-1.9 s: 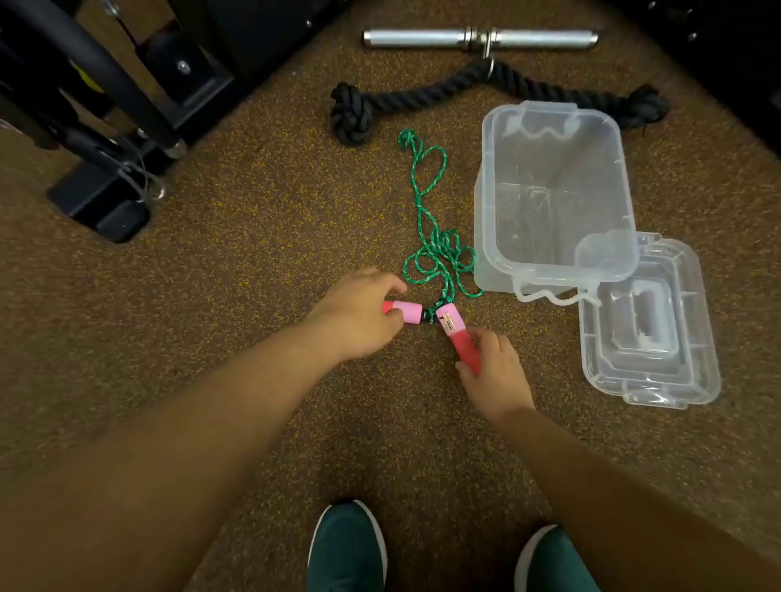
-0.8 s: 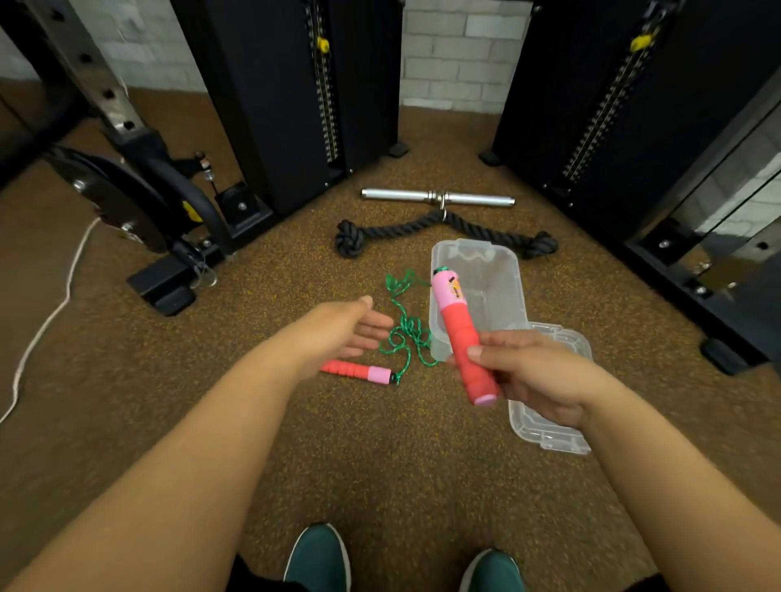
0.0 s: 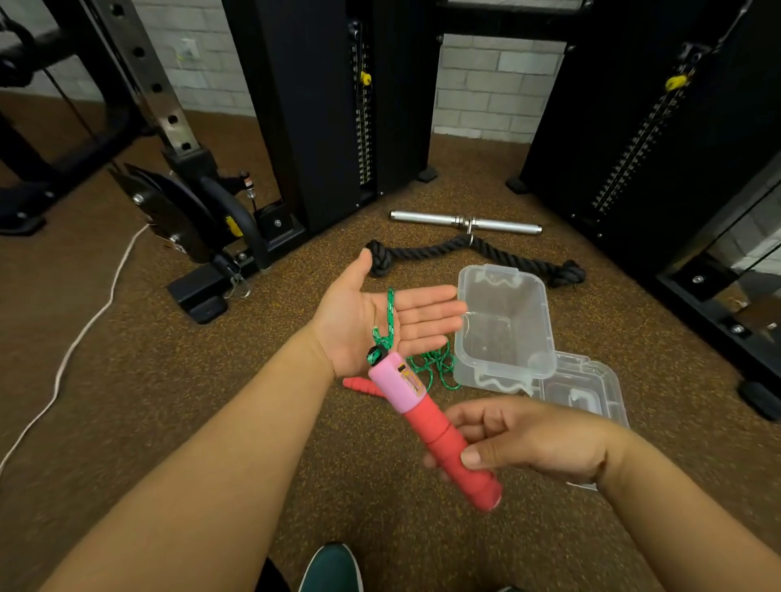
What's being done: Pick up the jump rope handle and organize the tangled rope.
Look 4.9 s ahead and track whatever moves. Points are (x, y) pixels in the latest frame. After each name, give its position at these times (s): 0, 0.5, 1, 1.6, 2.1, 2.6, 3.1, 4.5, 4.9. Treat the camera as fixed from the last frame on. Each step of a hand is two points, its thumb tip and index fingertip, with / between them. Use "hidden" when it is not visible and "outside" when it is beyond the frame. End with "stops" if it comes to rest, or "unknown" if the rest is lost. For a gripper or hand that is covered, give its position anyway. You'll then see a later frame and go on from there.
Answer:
green jump rope with pink and red handles: (397, 376) (397, 380) (418, 394) (426, 367) (423, 360) (440, 374) (430, 359) stops
left hand: (378, 250)/(457, 301) (418, 281)/(465, 307) (479, 323)/(518, 378) (452, 276)/(493, 306) (447, 276)/(472, 336) (465, 277)/(424, 320) (462, 286)/(465, 312) (456, 307)/(455, 331) (439, 297)/(439, 315)
right hand: (460, 461)/(423, 437) (447, 453)/(424, 426) (448, 348)/(426, 310) (473, 346)/(461, 359) (459, 328)/(460, 359) (463, 317)/(446, 337) (471, 312)/(466, 325) (489, 307)/(468, 297) (489, 323)/(478, 316)

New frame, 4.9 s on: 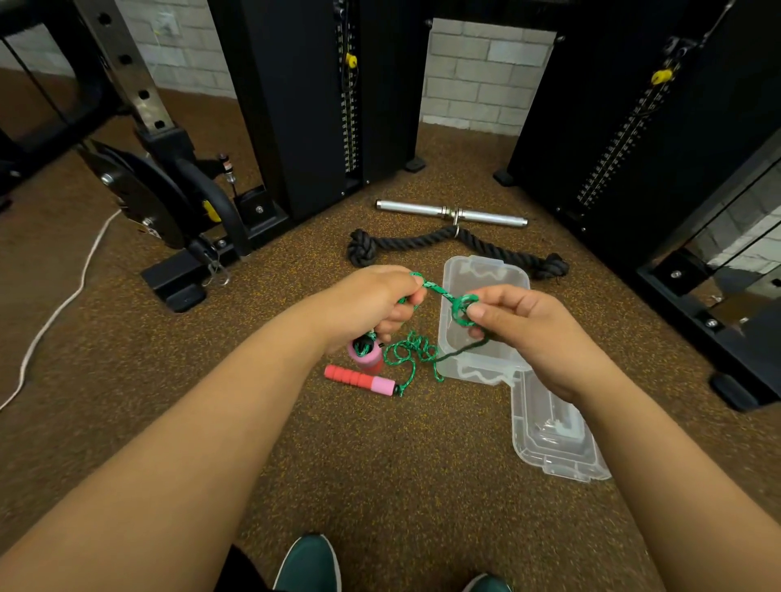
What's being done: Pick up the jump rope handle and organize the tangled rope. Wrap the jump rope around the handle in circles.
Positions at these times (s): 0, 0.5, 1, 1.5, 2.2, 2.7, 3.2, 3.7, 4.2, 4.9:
green jump rope with pink and red handles: (412, 347) (413, 344) (412, 344) (413, 344) (412, 343) (410, 346) (401, 350) (399, 330) (406, 340) (386, 319)
left hand: (418, 285)/(417, 303) (407, 278)/(412, 291) (407, 268)/(409, 285) (399, 267)/(406, 285) (380, 261)/(390, 270) (376, 254)/(383, 263) (426, 294)/(425, 308) (413, 256)/(459, 277) (442, 297)/(452, 329) (389, 222)/(394, 246)
right hand: (469, 312)/(457, 305) (473, 293)/(456, 295) (455, 316)/(444, 337) (475, 319)/(472, 291) (489, 297)/(476, 291) (512, 315)/(511, 312) (438, 317)/(421, 298) (434, 334)/(439, 343) (463, 290)/(461, 307) (479, 299)/(461, 318)

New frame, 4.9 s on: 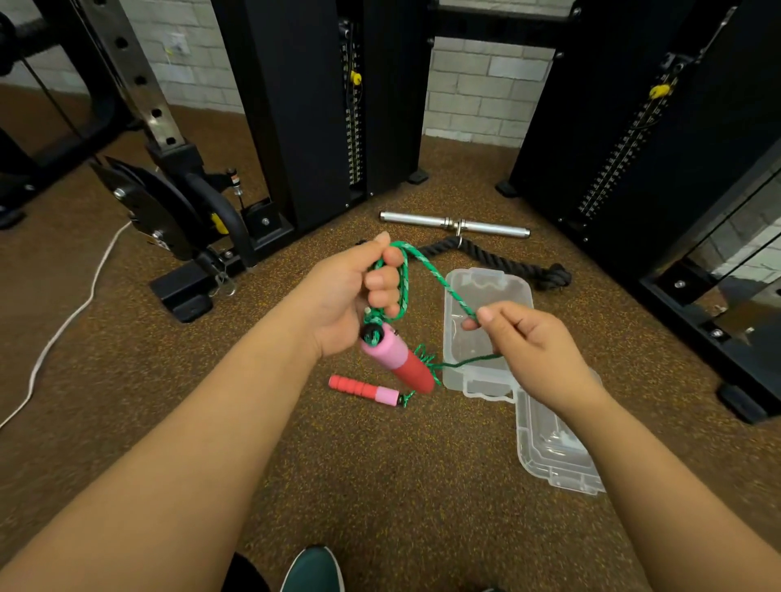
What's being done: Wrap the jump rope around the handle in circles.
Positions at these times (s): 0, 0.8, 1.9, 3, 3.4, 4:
green jump rope with pink and red handles: (390, 330) (428, 356) (394, 308) (368, 295) (344, 281) (419, 341)
left hand: (394, 236)/(399, 259) (463, 297)/(458, 325) (394, 231)/(436, 257) (356, 222)/(369, 243) (321, 214)/(340, 231) (448, 274)/(444, 310)
right hand: (482, 310)/(464, 328) (476, 288)/(451, 297) (407, 357)/(411, 377) (496, 300)/(494, 337) (487, 346)/(466, 342) (452, 320)/(435, 279)

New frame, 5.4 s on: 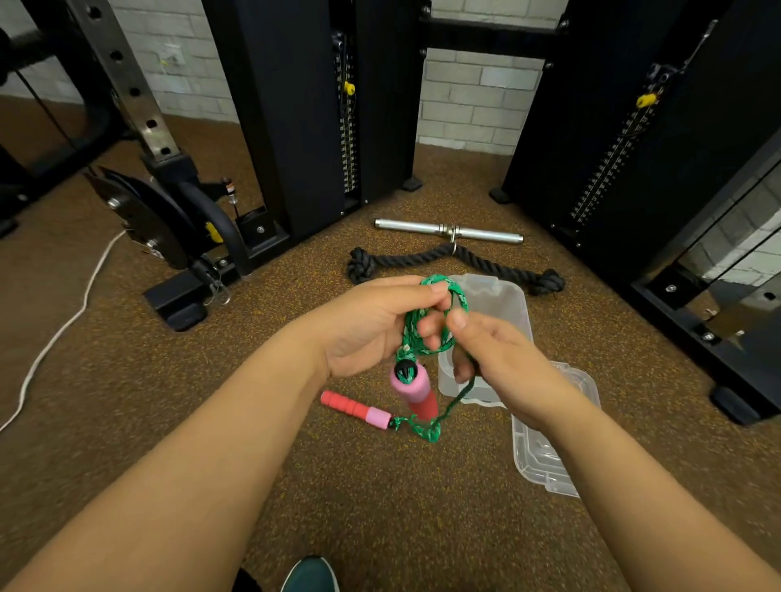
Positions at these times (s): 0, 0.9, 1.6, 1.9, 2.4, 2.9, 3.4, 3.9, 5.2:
green jump rope with pink and red handles: (419, 347) (422, 335) (430, 321) (429, 328) (397, 306) (412, 351) (410, 342) (384, 306) (414, 348)
left hand: (446, 294)/(449, 312) (435, 306)/(439, 287) (451, 277)/(475, 251) (456, 275)/(479, 244) (352, 211)/(368, 207) (401, 242)/(454, 267) (418, 266)/(436, 244) (370, 222)/(379, 218) (445, 309)/(479, 282)
right hand: (444, 318)/(415, 328) (450, 320)/(440, 319) (449, 315)/(429, 314) (448, 311)/(419, 324) (413, 368)/(421, 381) (457, 300)/(455, 307) (450, 306)/(444, 342) (398, 371)/(410, 392) (443, 325)/(431, 340)

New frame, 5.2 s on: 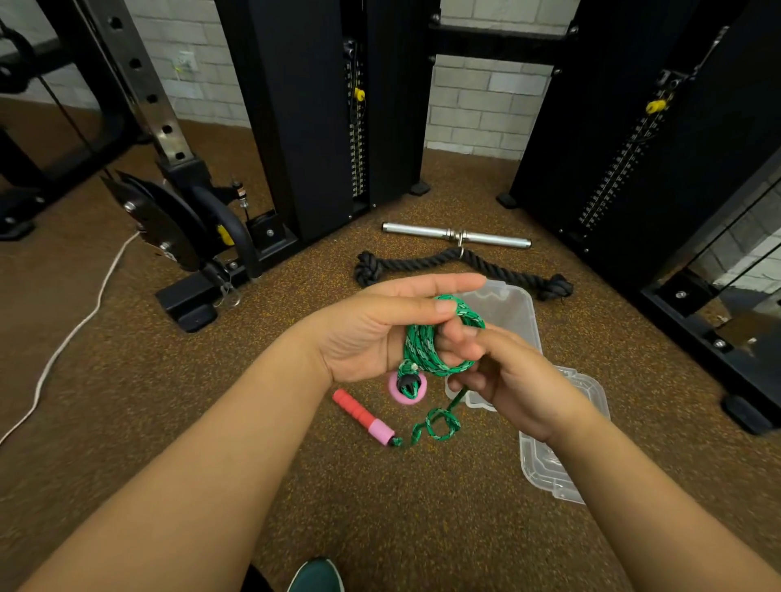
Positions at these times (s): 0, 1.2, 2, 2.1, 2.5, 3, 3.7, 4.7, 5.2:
green jump rope with pink and red handles: (425, 352) (408, 316) (416, 335) (416, 335) (416, 333) (379, 319) (429, 346) (431, 352) (428, 365)
left hand: (456, 313)/(489, 287) (395, 231)/(425, 268) (427, 285)/(431, 253) (426, 283)/(434, 254) (419, 277)/(441, 268) (383, 259)/(408, 253) (438, 292)/(468, 283) (484, 295)/(485, 304) (463, 331)/(495, 306)
right hand: (453, 329)/(441, 344) (428, 375)/(418, 375) (476, 334)/(451, 331) (475, 331)/(459, 330) (483, 321)/(474, 319) (472, 377)/(468, 361) (456, 333)/(440, 340) (481, 315)/(473, 307) (451, 348)/(443, 357)

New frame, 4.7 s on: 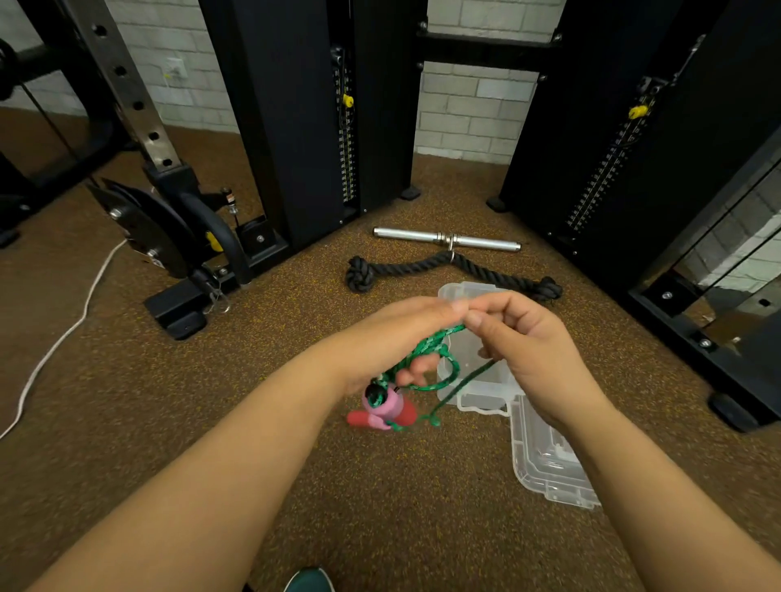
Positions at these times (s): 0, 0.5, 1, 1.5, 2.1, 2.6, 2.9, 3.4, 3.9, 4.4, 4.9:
green jump rope with pink and red handles: (417, 356) (413, 370) (420, 357) (368, 317) (430, 322) (431, 352) (422, 339) (427, 322) (377, 299) (381, 331) (413, 358)
left hand: (468, 299)/(471, 308) (447, 335)/(479, 310) (444, 282)/(464, 271) (350, 258)/(360, 246) (425, 280)/(440, 275) (445, 330)/(466, 293) (435, 334)/(446, 283) (395, 316)/(428, 271) (347, 288)/(384, 253) (430, 310)/(436, 304) (389, 334)/(419, 330)
right hand: (466, 319)/(458, 311) (436, 353)/(429, 361) (447, 334)/(418, 344) (419, 368)/(403, 383) (437, 324)/(418, 329) (418, 375)/(416, 366) (431, 341)/(422, 330) (417, 340)/(419, 329) (432, 356)/(416, 369) (429, 345)/(444, 373) (432, 319)/(424, 336)

